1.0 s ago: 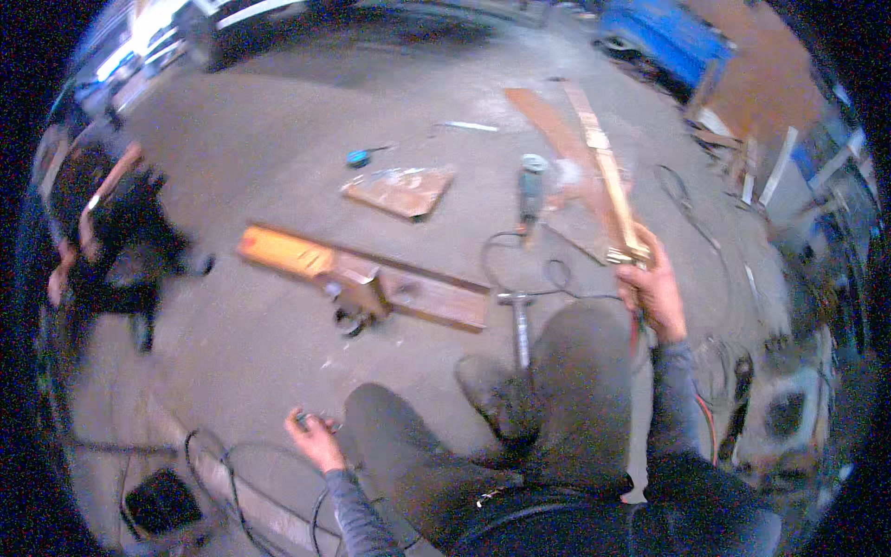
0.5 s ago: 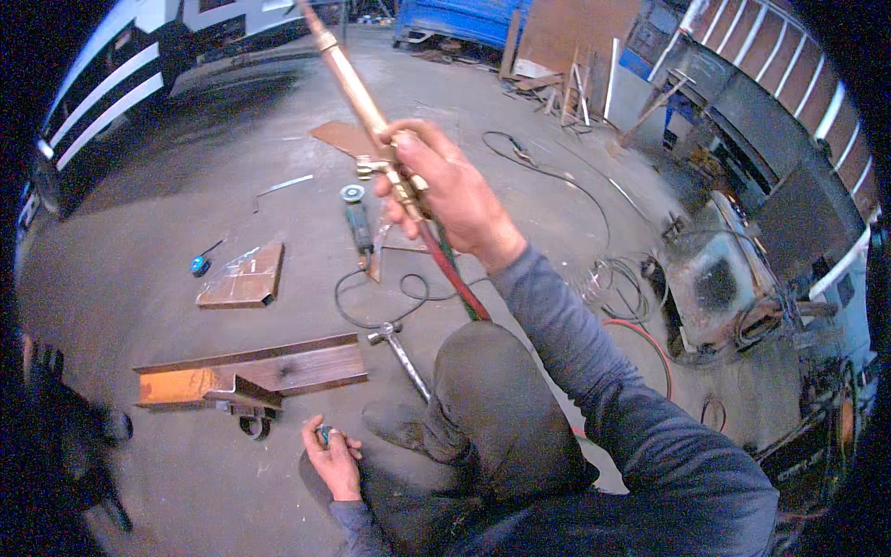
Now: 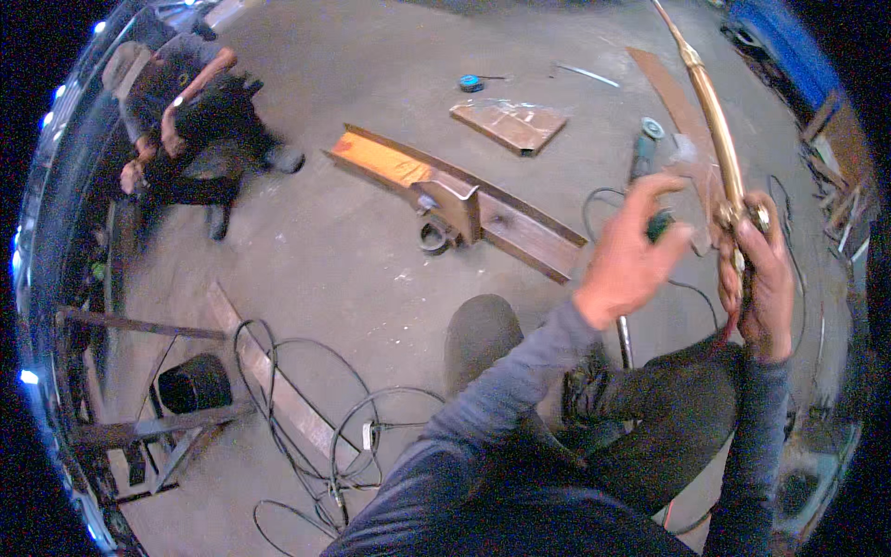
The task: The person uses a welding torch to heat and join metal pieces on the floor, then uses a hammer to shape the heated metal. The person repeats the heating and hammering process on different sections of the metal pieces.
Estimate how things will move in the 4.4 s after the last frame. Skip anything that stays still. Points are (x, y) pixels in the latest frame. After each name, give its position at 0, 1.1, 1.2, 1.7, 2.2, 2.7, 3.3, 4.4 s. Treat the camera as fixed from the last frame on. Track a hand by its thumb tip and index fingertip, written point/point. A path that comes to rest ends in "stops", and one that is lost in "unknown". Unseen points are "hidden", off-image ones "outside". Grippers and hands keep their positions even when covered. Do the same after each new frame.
brass gas welding torch: (717, 128) (721, 126) (705, 130) (685, 135) (705, 144) (706, 146) (692, 134) (719, 138)
small green lighter: (659, 224) (673, 191) (634, 173) (538, 73) (469, 250) (393, 222) (530, 68) (722, 213)
left hand: (686, 232)/(680, 189) (681, 206)/(676, 177) (640, 188)/(637, 169) (550, 72)/(537, 67) (474, 245)/(435, 232) (396, 216)/(402, 204) (543, 69)/(532, 63) (732, 226)/(731, 204)
right hand: (742, 216)/(738, 194) (744, 217)/(745, 200) (734, 218)/(735, 202) (730, 222)/(730, 208) (742, 226)/(738, 207) (745, 224)/(741, 210) (758, 207)/(741, 209) (762, 201)/(748, 201)

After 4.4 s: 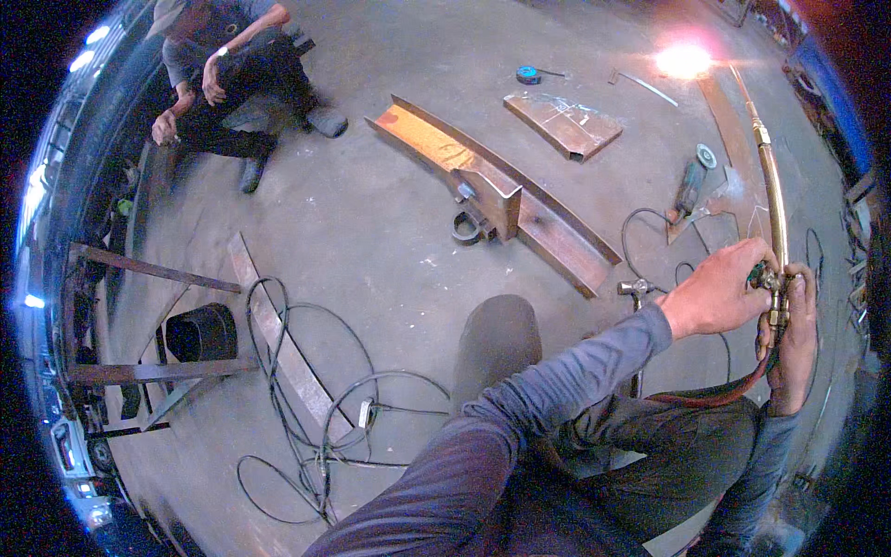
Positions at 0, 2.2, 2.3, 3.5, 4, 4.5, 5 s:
brass gas welding torch: (773, 195) (766, 185) (765, 185) (719, 136) (592, 276) (551, 290) (552, 284)
small green lighter: (757, 274) (749, 269) (749, 268) hidden (518, 321) (527, 312) (533, 305)
left hand: (764, 291)/(768, 267) (767, 287)/(763, 266) (767, 286)/(763, 264) (430, 359)/(425, 361) (520, 280)/(544, 260) (540, 272)/(553, 267) (541, 265)/(555, 265)
right hand: (799, 273)/(785, 267) (796, 269)/(781, 261) (797, 269)/(781, 260) (742, 240)/(749, 213) (641, 419)/(653, 389) (598, 391)/(610, 363) (597, 376)/(609, 352)

